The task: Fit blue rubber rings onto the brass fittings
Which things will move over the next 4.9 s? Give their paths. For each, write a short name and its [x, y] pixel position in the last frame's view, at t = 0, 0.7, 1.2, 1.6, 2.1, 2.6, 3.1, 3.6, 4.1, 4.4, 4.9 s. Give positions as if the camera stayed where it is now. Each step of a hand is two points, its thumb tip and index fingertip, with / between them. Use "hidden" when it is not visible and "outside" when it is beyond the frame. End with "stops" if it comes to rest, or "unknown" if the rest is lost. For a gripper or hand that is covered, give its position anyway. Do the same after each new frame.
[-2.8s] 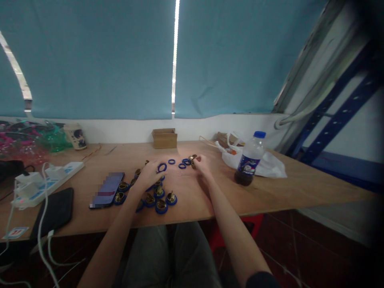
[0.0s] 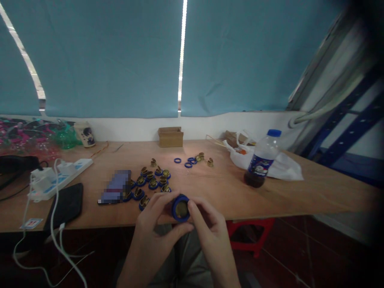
blue rubber ring: [181, 209] [187, 213] [181, 213] [181, 216] [187, 217] [185, 217] [183, 219] [177, 213] [181, 212] [179, 214] [179, 218]
brass fitting: [181, 210] [187, 213] [181, 214] [182, 217] [187, 219] [186, 217] [184, 222] [177, 213] [182, 212] [180, 215] [180, 218]
left hand: [186, 221]/[181, 194] [183, 214]/[185, 197] [178, 215]/[181, 196] [177, 223]/[177, 199] [181, 224]/[182, 198] [179, 219]/[185, 202] [177, 215]/[184, 206] [172, 206]/[176, 202] [183, 220]/[185, 203] [183, 223]/[184, 202] [183, 231]/[185, 206]
right hand: [187, 203]/[181, 204] [190, 202]/[185, 206] [185, 204]/[180, 207] [185, 205]/[182, 211] [188, 205]/[184, 209] [191, 203]/[184, 206] [188, 206]/[182, 211] [185, 209]/[177, 214] [188, 205]/[179, 207] [187, 209]/[179, 205] [189, 215]/[179, 209]

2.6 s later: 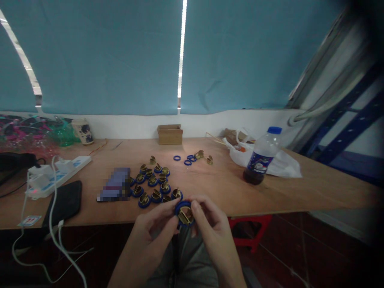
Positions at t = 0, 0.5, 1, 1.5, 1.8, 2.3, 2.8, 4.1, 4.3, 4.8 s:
blue rubber ring: [184, 214] [182, 216] [176, 210] [180, 210] [178, 211] [178, 215] [179, 213] [181, 206] [180, 206] [165, 203]
brass fitting: [185, 214] [183, 219] [176, 210] [182, 210] [179, 212] [180, 216] [179, 215] [180, 212] [180, 212] [164, 203]
left hand: [178, 216]/[184, 200] [177, 212]/[184, 203] [172, 203]/[175, 200] [183, 217]/[184, 200] [183, 220]/[183, 200] [182, 228]/[184, 204] [178, 214]/[184, 201] [174, 206]/[181, 205] [175, 205]/[178, 203] [170, 206]/[163, 195]
right hand: [190, 200]/[184, 203] [187, 204]/[181, 208] [184, 207]/[176, 211] [187, 202]/[178, 205] [187, 206]/[178, 202] [188, 212]/[179, 206] [187, 211]/[179, 204] [191, 209]/[178, 201] [188, 209]/[175, 199] [189, 179]/[188, 177]

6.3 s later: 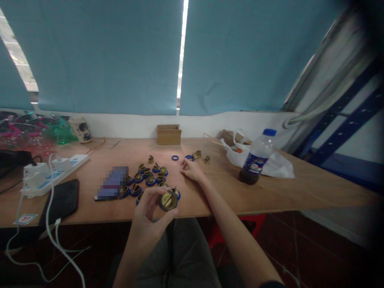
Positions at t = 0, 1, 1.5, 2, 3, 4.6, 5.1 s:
blue rubber ring: [168, 201] [173, 212] [174, 216] [172, 218] [172, 227] [168, 249] [179, 241]
brass fitting: [168, 201] [173, 212] [176, 216] [175, 218] [177, 225] [177, 247] [184, 242]
left hand: [174, 207]/[166, 195] [181, 222]/[170, 201] [181, 227]/[176, 197] [178, 228]/[175, 200] [174, 232]/[182, 212] [182, 262]/[181, 237] [188, 262]/[187, 214]
right hand: [179, 167]/[179, 163] [201, 200]/[199, 210] [185, 206]/[185, 216] [181, 216]/[185, 223] [180, 228]/[186, 239] unknown

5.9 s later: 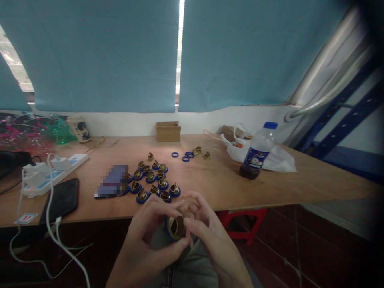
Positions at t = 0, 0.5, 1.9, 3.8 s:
blue rubber ring: [174, 228] [176, 211] [185, 193] [184, 180]
brass fitting: [176, 227] [172, 212] [186, 191] [184, 178]
blue rubber ring: [185, 159] [185, 159] [185, 159] [179, 142]
brass fitting: [151, 157] [151, 157] [151, 157] [152, 142]
left hand: [181, 237]/[179, 217] [178, 219]/[179, 193] [172, 207]/[178, 206] [158, 141]/[156, 139]
right hand: [183, 216]/[183, 200] [193, 201]/[194, 211] [190, 193]/[186, 190] [179, 143]/[178, 144]

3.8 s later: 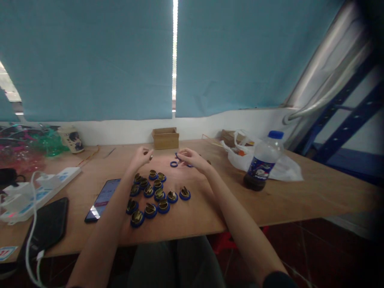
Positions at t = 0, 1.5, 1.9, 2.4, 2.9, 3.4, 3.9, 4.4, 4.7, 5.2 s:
blue rubber ring: [178, 155] hidden hidden hidden hidden hidden hidden outside outside outside
brass fitting: [148, 154] outside outside outside outside outside outside [174, 264] [171, 263] [176, 271]
left hand: [156, 152]/[154, 149] [173, 275]/[155, 233] [154, 271]/[154, 227] [158, 261]/[154, 222] [164, 256]/[165, 240] [173, 262]/[182, 265] [169, 252]/[173, 265] [169, 250]/[173, 232] [175, 258]/[173, 230] [172, 254]/[177, 229]
right hand: [177, 154]/[177, 155] outside/[167, 255] [176, 284]/[167, 257] [193, 257]/[184, 232] [187, 258]/[180, 250] [187, 276]/outside [183, 263]/[179, 276] [183, 236]/[185, 260] [182, 238]/[181, 261] [187, 247]/[186, 263]

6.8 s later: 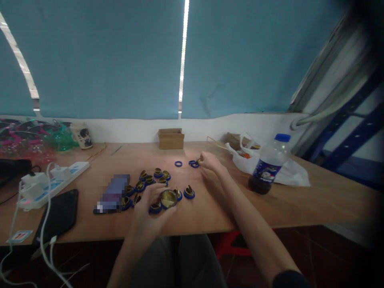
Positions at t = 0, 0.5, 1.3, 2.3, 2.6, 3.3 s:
blue rubber ring: [169, 199] [174, 154] [173, 160] [173, 160] hidden hidden
brass fitting: [169, 198] [174, 153] [173, 159] [173, 160] [176, 158] [175, 157]
left hand: [173, 207]/[165, 188] [180, 157]/[175, 147] [177, 162]/[175, 155] [178, 163]/[174, 155] [176, 154]/[174, 153] [173, 150]/[175, 152]
right hand: [197, 161]/[198, 157] [195, 160]/[195, 158] [190, 167]/[190, 167] [186, 167]/[191, 166] [179, 160]/[182, 166] [182, 157]/[182, 162]

